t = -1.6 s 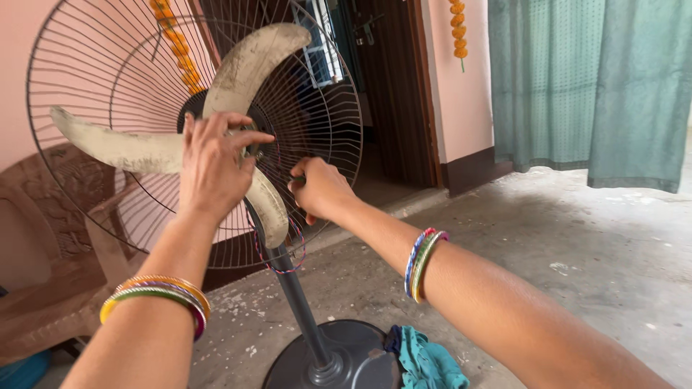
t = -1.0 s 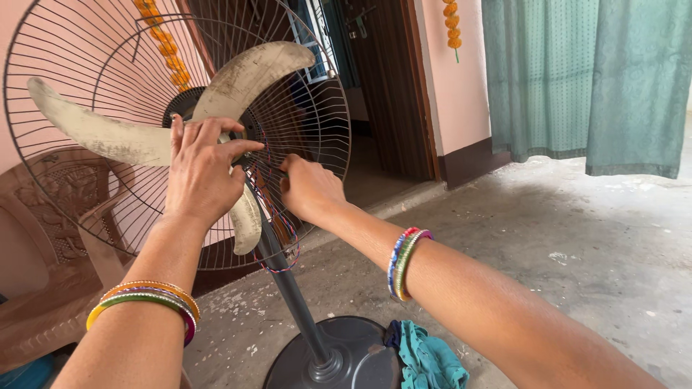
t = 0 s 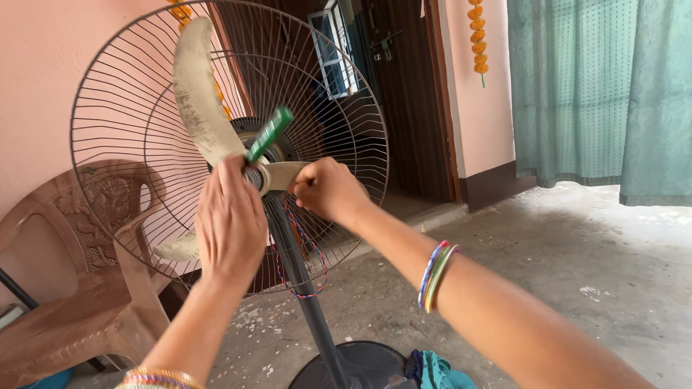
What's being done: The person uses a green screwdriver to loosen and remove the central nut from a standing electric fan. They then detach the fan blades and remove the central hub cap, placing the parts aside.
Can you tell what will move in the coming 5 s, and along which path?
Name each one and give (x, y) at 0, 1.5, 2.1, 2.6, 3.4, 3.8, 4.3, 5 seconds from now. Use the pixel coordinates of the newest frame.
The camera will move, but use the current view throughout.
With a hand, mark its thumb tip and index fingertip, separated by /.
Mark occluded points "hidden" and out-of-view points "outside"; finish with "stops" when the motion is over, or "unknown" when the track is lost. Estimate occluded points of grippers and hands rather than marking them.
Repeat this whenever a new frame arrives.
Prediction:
green-handled screwdriver: (257, 149) (274, 159) (275, 151) stops
left hand: (246, 181)/(241, 164) (257, 140)/(246, 145) (255, 141)/(248, 143) (254, 149)/(250, 147) stops
right hand: (301, 189)/(297, 195) (293, 185)/(298, 180) (299, 185)/(300, 179) (298, 184)/(298, 176) (289, 182)/(294, 180) (295, 182)/(297, 171) (295, 181)/(295, 178) (296, 180)/(294, 179)

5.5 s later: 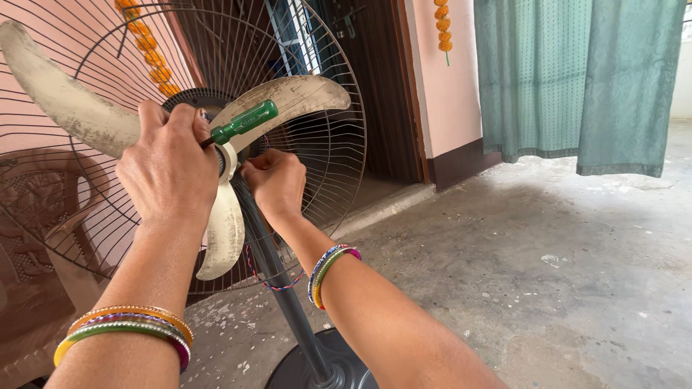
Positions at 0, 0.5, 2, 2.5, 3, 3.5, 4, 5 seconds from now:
green-handled screwdriver: (223, 134) (225, 133) hidden hidden hidden (231, 121) (239, 132) (240, 134)
right hand: (245, 167)/(250, 167) (255, 168)/(255, 167) (256, 155)/(259, 145) (258, 155)/(266, 151) (258, 158)/(260, 155) (252, 164)/(262, 163) (248, 163)/(259, 163) (260, 166)/(261, 161)

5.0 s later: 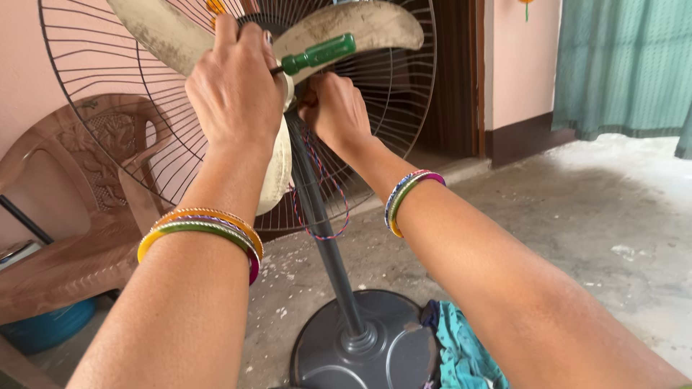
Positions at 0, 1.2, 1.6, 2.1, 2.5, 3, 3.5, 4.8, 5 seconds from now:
green-handled screwdriver: (292, 64) (304, 58) (303, 59) (273, 50) (252, 52) (231, 129) (239, 128) (249, 141) (242, 138)
left hand: (265, 41)/(253, 47) (271, 37)/(263, 45) (272, 41)/(265, 44) (265, 62)/(250, 49) (247, 63)/(242, 53) (228, 147)/(224, 127) (248, 126)/(238, 113) (254, 134)/(241, 124) (251, 133)/(241, 123)
right hand: (309, 108)/(311, 103) (307, 103)/(310, 103) (312, 106)/(312, 99) (315, 106)/(317, 102) (309, 70)/(316, 66) (230, 65)/(241, 61) (230, 52)/(251, 54) (231, 52)/(260, 49) (228, 51)/(253, 35)

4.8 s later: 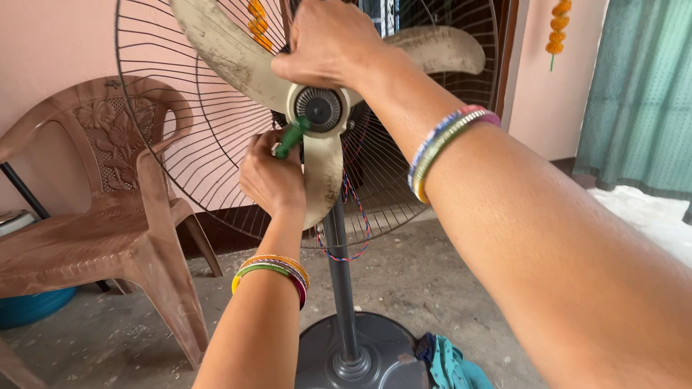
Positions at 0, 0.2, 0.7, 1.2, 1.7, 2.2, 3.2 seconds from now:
green-handled screwdriver: (284, 148) (279, 144) (261, 145) (267, 141) (261, 130) (273, 137) (262, 145)
cream three-blade fan rotor: (318, 109) (315, 113) (312, 111) (308, 108) (300, 99) (306, 102) (305, 108)
left hand: (291, 141)/(280, 130) (288, 140)/(280, 129) (294, 133)/(284, 134) (293, 131)/(282, 130) (288, 127)/(278, 130) (289, 133)/(282, 125) (294, 133)/(288, 132)
right hand: (287, 63)/(314, 63) (284, 61)/(309, 50) (292, 61)/(309, 63) (298, 50)/(301, 37) (282, 43)/(282, 29) unknown

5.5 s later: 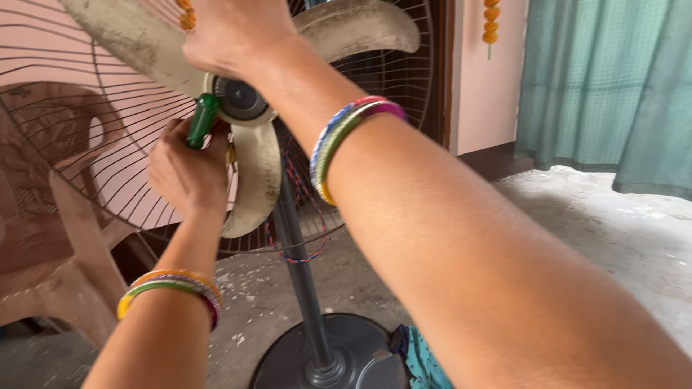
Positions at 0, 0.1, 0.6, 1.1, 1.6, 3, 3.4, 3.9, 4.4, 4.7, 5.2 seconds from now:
green-handled screwdriver: (198, 133) (193, 131) (206, 135) (193, 138) (189, 142) (183, 136) (183, 145) (167, 127) (188, 75) (239, 91) (219, 67)
cream three-blade fan rotor: (240, 94) (238, 91) (247, 99) (243, 101) (242, 103) (245, 103) (241, 104) (257, 123) stops
left hand: (220, 124)/(204, 120) (220, 122)/(206, 120) (230, 128)/(212, 127) (226, 129)/(214, 125) (225, 132)/(218, 130) (228, 130)/(221, 125) (227, 131)/(223, 140) (202, 111)/(195, 117) (216, 78)/(210, 62) (237, 92)/(237, 58) (194, 64)/(203, 59)
right hand: (205, 30)/(203, 12) (205, 29)/(201, 12) (219, 36)/(218, 20) (222, 42)/(223, 31) (217, 40)/(216, 24) (216, 41)/(217, 29) (211, 42)/(209, 22) (252, 80)/(257, 93) (274, 80)/(247, 81) (262, 72)/(253, 76) (276, 73)/(262, 69)

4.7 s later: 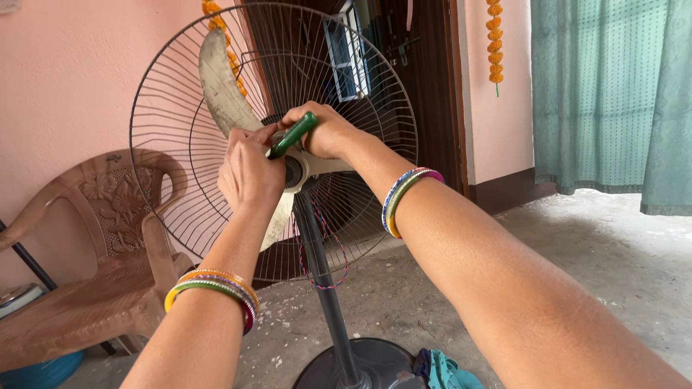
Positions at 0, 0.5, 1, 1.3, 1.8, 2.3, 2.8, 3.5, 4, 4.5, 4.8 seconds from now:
green-handled screwdriver: (278, 149) (263, 133) (266, 111) (262, 119) (251, 119) (232, 124) (210, 128) (215, 154) (233, 170) (222, 169) (222, 169)
cream three-blade fan rotor: (287, 170) (288, 173) (283, 178) (283, 176) (283, 178) (286, 177) (295, 170) (299, 174) (303, 167) stops
left hand: (277, 150)/(277, 126) (246, 133)/(252, 128) (245, 120)/(242, 125) (247, 128)/(241, 137) (244, 135)/(238, 139) (219, 142)/(210, 140) (209, 145)/(206, 139) (237, 167)/(222, 182) (244, 174)/(237, 186) (237, 172)/(230, 176) (235, 172)/(226, 175)
right hand: (294, 132)/(287, 134) (305, 131)/(294, 129) (290, 134)/(281, 123) (292, 130)/(285, 127) (279, 117)/(270, 107) (279, 120)/(284, 112) (277, 121)/(274, 112) (253, 138)/(257, 137) (256, 145)/(253, 143) (258, 146)/(254, 137) (271, 150)/(266, 138)

